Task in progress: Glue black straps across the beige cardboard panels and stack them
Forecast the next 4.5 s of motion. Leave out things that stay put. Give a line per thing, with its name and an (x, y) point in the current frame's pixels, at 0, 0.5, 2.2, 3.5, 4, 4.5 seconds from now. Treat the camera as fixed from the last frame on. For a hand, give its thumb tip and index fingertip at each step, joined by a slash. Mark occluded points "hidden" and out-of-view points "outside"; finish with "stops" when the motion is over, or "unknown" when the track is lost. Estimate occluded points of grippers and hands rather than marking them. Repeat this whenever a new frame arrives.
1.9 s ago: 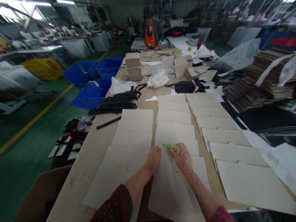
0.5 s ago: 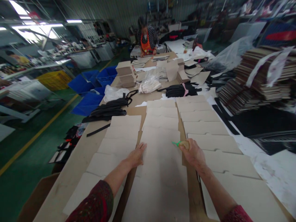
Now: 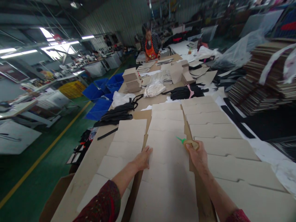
glue bottle with green nozzle: (191, 144) (166, 143) hidden (182, 126) (163, 126) (161, 125)
left hand: (148, 170)/(153, 149) (148, 146)/(151, 144) (146, 145)/(151, 137) (147, 148)/(151, 137) (149, 134)/(152, 133) (149, 134)/(151, 133)
right hand: (188, 144)/(192, 142) (163, 144)/(168, 141) unknown

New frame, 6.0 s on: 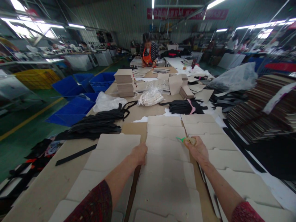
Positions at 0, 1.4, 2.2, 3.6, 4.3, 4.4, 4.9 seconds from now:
glue bottle with green nozzle: (190, 141) (189, 139) (165, 135) (183, 125) (180, 123) (179, 123) (163, 122)
left hand: (144, 165)/(146, 154) (149, 146)/(149, 144) (152, 143)/(151, 140) stops
right hand: (187, 141)/(191, 139) (186, 137)/(190, 137) (164, 135)/(166, 132) (181, 124)/(184, 123) (177, 122)/(181, 122) (176, 122)/(180, 122) (161, 122)/(164, 121)

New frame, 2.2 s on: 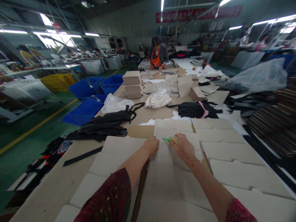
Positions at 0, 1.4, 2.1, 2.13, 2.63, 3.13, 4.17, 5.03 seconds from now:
glue bottle with green nozzle: (174, 141) (194, 130) (192, 127) (190, 128) (172, 126) (169, 127) (185, 127) hidden
left hand: (159, 148)/(158, 145) (156, 147)/(159, 142) (156, 147)/(159, 142) (156, 147)/(159, 142) (157, 148)/(158, 142) (158, 149)/(159, 143) (158, 148)/(158, 143) outside
right hand: (173, 141)/(175, 138) (192, 129)/(196, 128) (188, 127)/(192, 127) (187, 127)/(191, 126) (170, 126)/(173, 125) (167, 127)/(170, 124) (185, 124)/(188, 125) unknown

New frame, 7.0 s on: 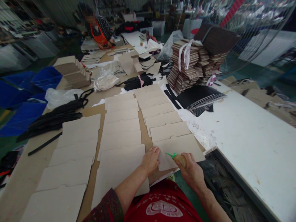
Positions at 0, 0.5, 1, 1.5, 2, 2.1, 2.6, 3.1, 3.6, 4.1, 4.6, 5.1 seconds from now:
glue bottle with green nozzle: (180, 160) (213, 159) (206, 154) (209, 154) (202, 138) (199, 137) (196, 134) (193, 134) (174, 139) (172, 137) (172, 136) (188, 122)
left hand: (159, 161)/(161, 151) (158, 161)/(162, 150) (158, 161)/(162, 148) (158, 161)/(162, 148) (158, 161)/(161, 147) (158, 161)/(161, 147) (158, 161)/(161, 147) (158, 161)/(161, 148) (159, 161)/(159, 145) (159, 162)/(159, 145) (158, 162)/(159, 146) (151, 139)/(154, 133)
right hand: (178, 160)/(180, 157) (211, 158)/(214, 156) (206, 154)/(207, 151) (208, 154)/(209, 152) (201, 138)/(203, 136) (198, 137)/(200, 134) (195, 134)/(197, 133) (192, 133)/(195, 131) (172, 140)/(174, 136) (171, 139)/(172, 136) (171, 135)/(173, 134) (186, 121)/(190, 119)

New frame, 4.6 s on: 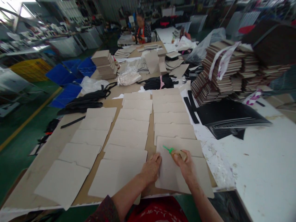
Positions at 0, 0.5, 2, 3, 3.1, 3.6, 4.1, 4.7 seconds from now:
glue bottle with green nozzle: (179, 155) (203, 144) (176, 138) (172, 138) (171, 136) (195, 123) (192, 122) (191, 122)
left hand: (155, 176)/(162, 158) (155, 149)/(160, 142) (156, 149)/(160, 143) (156, 149)/(159, 144) (156, 149)/(159, 144) (154, 134)/(158, 132) (155, 130)/(158, 130) (155, 130)/(158, 130)
right hand: (177, 154)/(180, 152) (200, 143)/(206, 142) (173, 139)/(177, 135) (169, 138)/(172, 135) (169, 136)/(173, 134) (191, 122)/(198, 121) (190, 123)/(193, 121) (188, 122)/(192, 121)

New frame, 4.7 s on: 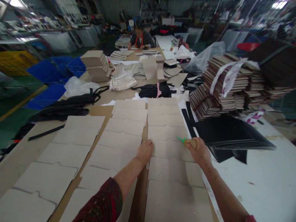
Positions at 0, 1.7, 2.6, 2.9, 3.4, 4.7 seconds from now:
glue bottle with green nozzle: (191, 143) (186, 128) (188, 126) (187, 127) (174, 122) (179, 117)
left hand: (149, 149)/(152, 148) (148, 146)/(152, 142) (149, 133)/(151, 132) (148, 133)/(152, 132) (149, 133)/(152, 131) (147, 133)/(151, 127)
right hand: (188, 143)/(193, 141) (183, 127)/(189, 126) (185, 125)/(189, 124) (184, 126)/(187, 125) (173, 123)/(176, 119) (177, 115)/(181, 114)

